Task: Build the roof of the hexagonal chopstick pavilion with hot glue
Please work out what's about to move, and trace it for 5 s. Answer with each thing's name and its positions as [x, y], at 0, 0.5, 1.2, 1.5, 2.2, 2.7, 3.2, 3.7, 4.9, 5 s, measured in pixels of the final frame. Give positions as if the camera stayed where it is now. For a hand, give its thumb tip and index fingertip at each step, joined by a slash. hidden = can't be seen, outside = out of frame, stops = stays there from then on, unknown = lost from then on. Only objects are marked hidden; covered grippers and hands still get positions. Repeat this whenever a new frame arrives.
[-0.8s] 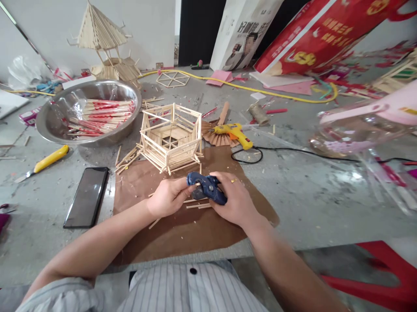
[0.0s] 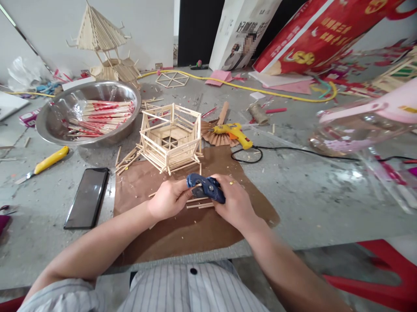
blue cutting pliers: [209, 188] [212, 191] [214, 189] [213, 190] [213, 191] [220, 185] [219, 181] [213, 186] stops
short wooden stick: hidden hidden hidden [188, 191] [190, 187] [191, 184] [188, 179] [186, 185] stops
left hand: [195, 190]/[201, 191] [197, 191]/[201, 193] [195, 189]/[200, 187] [201, 193]/[203, 199] [204, 195]/[206, 200] [200, 184]/[199, 194] [194, 181]/[191, 185] [196, 188]/[197, 185] [198, 192]/[201, 188] [199, 192]/[201, 188]
right hand: [218, 195]/[209, 180] [214, 195]/[212, 182] [214, 192]/[213, 181] [215, 193]/[211, 179] [216, 193]/[213, 183] [218, 187]/[220, 179] [217, 185]/[217, 170] [213, 190]/[212, 177] stops

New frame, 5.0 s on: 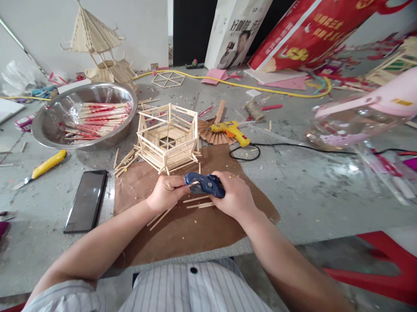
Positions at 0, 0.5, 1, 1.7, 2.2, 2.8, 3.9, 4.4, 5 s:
blue cutting pliers: [208, 185] [208, 185] [208, 185] [209, 186] [208, 185] [209, 181] [220, 182] stops
short wooden stick: [185, 186] [185, 186] [185, 186] [185, 188] [185, 187] [185, 186] [140, 136] [156, 105] [153, 117]
left hand: [197, 191]/[200, 188] [196, 191]/[199, 187] [197, 192]/[200, 189] [195, 190]/[200, 192] [196, 190]/[192, 195] [197, 187]/[198, 189] [145, 144]/[165, 149] [159, 123]/[160, 128] [163, 129]/[155, 136]
right hand: [213, 189]/[210, 178] [213, 190]/[210, 178] [214, 190]/[211, 179] [214, 191]/[212, 182] [215, 190]/[213, 181] [214, 188]/[216, 180] [234, 140]/[237, 134] [234, 135]/[236, 139] [231, 138]/[232, 136]

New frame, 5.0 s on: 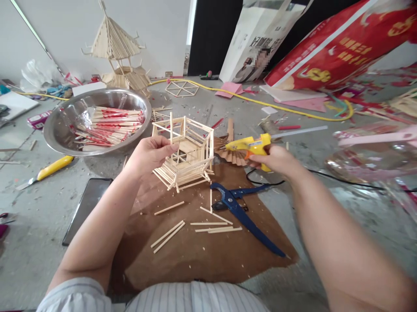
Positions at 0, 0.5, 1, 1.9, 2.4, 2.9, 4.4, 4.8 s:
yellow hot glue gun: [253, 146] [277, 148] [228, 161] [222, 159] [224, 160] [225, 160] stops
short wooden stick: [171, 133] [170, 139] [173, 145] [172, 145] [173, 145] [174, 145] [180, 145] [181, 145]
left hand: [181, 147]/[171, 152] [181, 150]/[177, 143] [176, 150]/[176, 150] [175, 149]/[174, 148] [176, 149]/[174, 148] [180, 151]/[174, 150] [184, 156]/[179, 138] [185, 154]/[180, 136]
right hand: [247, 157]/[248, 155] [260, 164]/[255, 154] [221, 176]/[221, 177] [215, 175]/[217, 175] unknown

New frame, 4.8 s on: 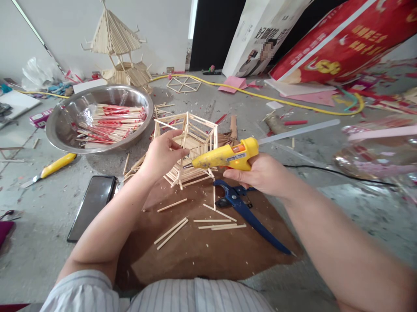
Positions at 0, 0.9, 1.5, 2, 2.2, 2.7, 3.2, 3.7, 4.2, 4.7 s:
yellow hot glue gun: [232, 156] [230, 157] [275, 135] [259, 149] stops
left hand: [188, 151]/[182, 133] [189, 152]/[184, 133] [187, 151]/[183, 136] [187, 151]/[183, 137] [188, 151]/[181, 134] [187, 152]/[184, 136] [184, 156]/[185, 143] stops
right hand: [220, 172]/[226, 174] [218, 173]/[215, 168] [264, 144]/[263, 147] [255, 138]/[268, 148] [222, 128]/[221, 132] [188, 148]/[177, 146] stops

